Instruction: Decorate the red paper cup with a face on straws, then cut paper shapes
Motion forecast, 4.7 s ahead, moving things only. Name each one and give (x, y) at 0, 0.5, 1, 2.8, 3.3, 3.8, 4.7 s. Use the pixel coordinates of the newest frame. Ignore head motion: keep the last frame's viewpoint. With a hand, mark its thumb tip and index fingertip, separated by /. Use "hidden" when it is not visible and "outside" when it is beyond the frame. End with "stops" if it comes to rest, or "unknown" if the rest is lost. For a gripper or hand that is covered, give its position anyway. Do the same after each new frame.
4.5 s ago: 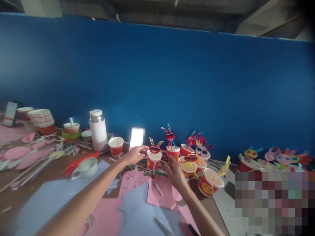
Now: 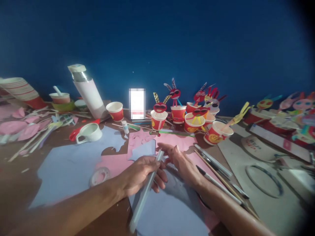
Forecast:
single translucent white straw: (147, 191) (147, 187) (149, 186) hidden hidden (101, 150) (94, 155)
pair of translucent white straws: (214, 162) (214, 162) (214, 162) (214, 162) (185, 169) (130, 182) (85, 175)
right hand: (175, 145)/(160, 145) (173, 150)/(157, 148) (171, 149)/(159, 147) (227, 168)/(225, 167) unknown

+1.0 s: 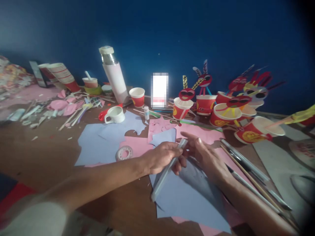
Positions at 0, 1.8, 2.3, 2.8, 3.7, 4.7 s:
single translucent white straw: (168, 169) hidden hidden (123, 131) (117, 135) (117, 135)
pair of translucent white straws: (247, 162) (247, 162) (214, 156) (174, 148) (135, 147) (135, 153)
right hand: (197, 138)/(182, 135) (262, 170)/(259, 168) unknown

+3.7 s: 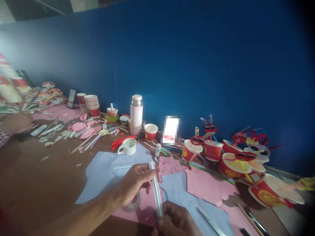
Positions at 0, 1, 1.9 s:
pair of translucent white straws: (157, 190) (156, 198) (154, 198)

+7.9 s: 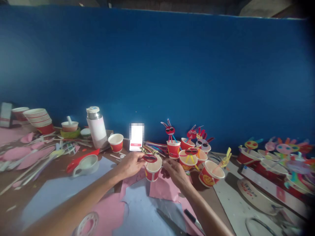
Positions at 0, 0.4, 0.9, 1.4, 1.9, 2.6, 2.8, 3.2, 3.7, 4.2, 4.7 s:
left hand: (146, 161)/(148, 164) (146, 165)/(149, 168) (145, 165)/(151, 168) (143, 166)/(149, 169) (143, 167)/(149, 170) (143, 172)/(155, 167) (147, 169)/(155, 168) (147, 173)/(156, 167) (151, 168)/(155, 170) (152, 164)/(151, 167) (148, 164)/(148, 164)
right hand: (164, 162)/(163, 169) (165, 169)/(164, 168) (168, 169)/(165, 168) (166, 171)/(163, 169) (166, 170)/(164, 169) (168, 169)/(167, 168) (169, 169)/(166, 168) (169, 168)/(167, 167) (168, 167)/(168, 166) (167, 162)/(168, 164) (164, 159)/(165, 166)

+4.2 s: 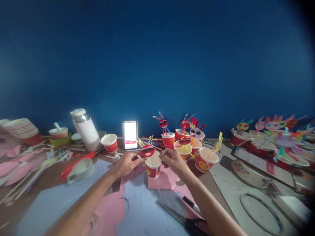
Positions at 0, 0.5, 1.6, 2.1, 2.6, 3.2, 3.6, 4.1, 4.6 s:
red paper cup with a smiling face and yellow striped antennae: (153, 167) (150, 168) (142, 186) (141, 188) (142, 195) (145, 196) (145, 193) (145, 196) (143, 193)
left hand: (146, 159)/(146, 162) (141, 160)/(142, 160) (131, 167)/(132, 169) (130, 162)/(134, 169) (134, 169)/(137, 174) (132, 171)/(136, 172) (130, 169)/(133, 172) (130, 170)/(132, 175) (129, 166)/(132, 171)
right hand: (161, 156)/(162, 157) (157, 153)/(159, 159) (158, 167)/(157, 169) (157, 168)/(156, 169) (159, 174)/(157, 176) (162, 171)/(159, 173) (162, 169)/(159, 171) (161, 171)/(157, 171) (159, 170)/(157, 171)

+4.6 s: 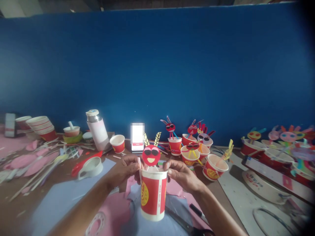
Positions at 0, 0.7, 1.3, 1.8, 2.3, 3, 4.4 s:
red paper cup with a smiling face and yellow striped antennae: (153, 193) (151, 186) (147, 174) (144, 186) (147, 205) (143, 217) (158, 167)
black-handled scissors: (187, 226) (187, 226) (187, 226) hidden hidden (137, 202) (214, 202)
left hand: (140, 165)/(142, 171) (140, 161)/(142, 166) (136, 157)/(136, 163) (141, 163)/(139, 170) (147, 175)/(145, 181) (148, 184)/(150, 188) (146, 157)/(148, 159)
right hand: (169, 172)/(166, 173) (170, 167)/(163, 164) outside unknown

